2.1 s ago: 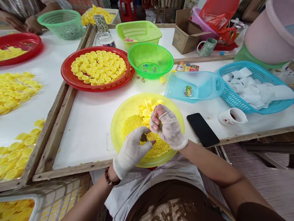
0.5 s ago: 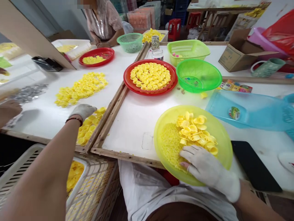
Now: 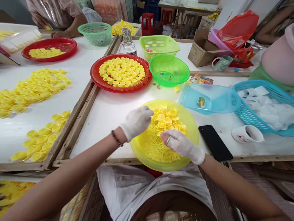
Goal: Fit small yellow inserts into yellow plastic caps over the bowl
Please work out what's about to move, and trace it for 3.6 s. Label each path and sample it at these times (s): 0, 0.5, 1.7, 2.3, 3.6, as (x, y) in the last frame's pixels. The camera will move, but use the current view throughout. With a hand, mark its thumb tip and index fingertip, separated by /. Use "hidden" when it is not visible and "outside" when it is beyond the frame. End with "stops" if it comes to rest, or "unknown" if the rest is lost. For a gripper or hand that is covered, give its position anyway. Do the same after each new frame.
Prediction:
left hand: (148, 117)/(150, 117) (159, 123)/(158, 123) (169, 143)/(165, 136) (165, 142)/(162, 136) (43, 123)/(38, 124)
right hand: (161, 137)/(168, 145) (177, 116)/(175, 126) (182, 110)/(178, 120) (172, 123)/(169, 131) (163, 139)/(163, 143)

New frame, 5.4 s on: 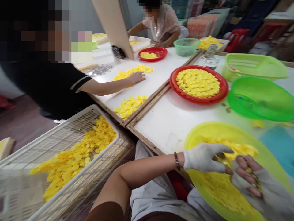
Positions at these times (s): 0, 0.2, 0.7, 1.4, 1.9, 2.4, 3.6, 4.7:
yellow plastic cap: (228, 159) (227, 157) (228, 160) (229, 158) (227, 157) (232, 161) (130, 105) hidden
left hand: (234, 175)/(232, 156) (231, 165)/(234, 157) (230, 167)/(233, 159) (224, 160)/(234, 157) (224, 161)/(231, 156) (231, 167)/(236, 159) (131, 106)/(127, 106) (156, 112)/(156, 111)

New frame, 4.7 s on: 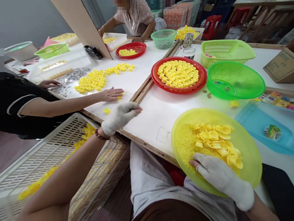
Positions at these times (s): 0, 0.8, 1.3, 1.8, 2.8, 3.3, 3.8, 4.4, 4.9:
left hand: (139, 110)/(140, 109) (140, 108)/(142, 108) (158, 116)/(157, 113) (132, 123)/(133, 124) (129, 121)/(128, 123) (133, 122)/(133, 123) (156, 113)/(158, 112) (134, 125)/(131, 129) (201, 140)/(202, 141)
right hand: (194, 162)/(194, 164) (193, 161)/(197, 167) (194, 162)/(196, 168) (193, 162)/(195, 167) (195, 163)/(199, 168) (195, 163)/(197, 168) (195, 163)/(196, 165) (194, 161)/(198, 166) (209, 160)/(206, 155)

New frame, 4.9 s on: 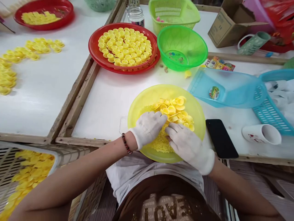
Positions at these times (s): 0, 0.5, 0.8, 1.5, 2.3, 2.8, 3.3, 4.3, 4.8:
yellow plastic cap: hidden (159, 119) (159, 118) (161, 117) (88, 102) (43, 131) stops
left hand: (159, 122)/(161, 121) (160, 118)/(159, 123) (168, 123)/(166, 128) (162, 115)/(158, 119) (86, 100)/(87, 101) (44, 117)/(37, 126) (166, 107)/(163, 100) (159, 131)/(159, 123) (161, 132)/(160, 124)
right hand: (168, 138)/(166, 134) (165, 119)/(169, 127) (183, 99)/(179, 110) (170, 121)/(173, 127) (162, 132)/(161, 135) (156, 141)/(159, 139) (180, 106)/(178, 115) (175, 115)/(176, 121) (174, 114)/(172, 122)

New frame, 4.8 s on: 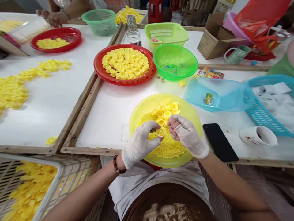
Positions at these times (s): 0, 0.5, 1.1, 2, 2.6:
yellow plastic cap: (161, 131) (49, 117) (52, 124) (57, 132) (57, 132)
yellow plastic cap: hidden hidden hidden (167, 137) (161, 136)
left hand: (161, 137)/(160, 129) (58, 120)/(50, 117) (81, 107)/(81, 107) (169, 141)/(168, 139) (163, 140)/(161, 137)
right hand: (172, 120)/(171, 127) (163, 132)/(167, 137) (154, 148)/(159, 146) (181, 111)/(176, 120) (178, 113)/(174, 122)

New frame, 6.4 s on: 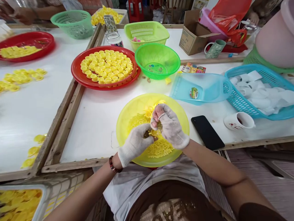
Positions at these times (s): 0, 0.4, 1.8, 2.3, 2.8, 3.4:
yellow plastic cap: (154, 133) (154, 129) hidden (10, 169) stops
handful of small yellow inserts: (159, 126) hidden hidden hidden hidden (166, 125)
left hand: (154, 137)/(153, 135) (155, 134)/(154, 124) unknown
right hand: (158, 106)/(159, 115) (164, 114)/(163, 121) (154, 128)/(154, 127) (154, 125)/(154, 129) (146, 151)/(149, 146) (161, 111)/(160, 119)

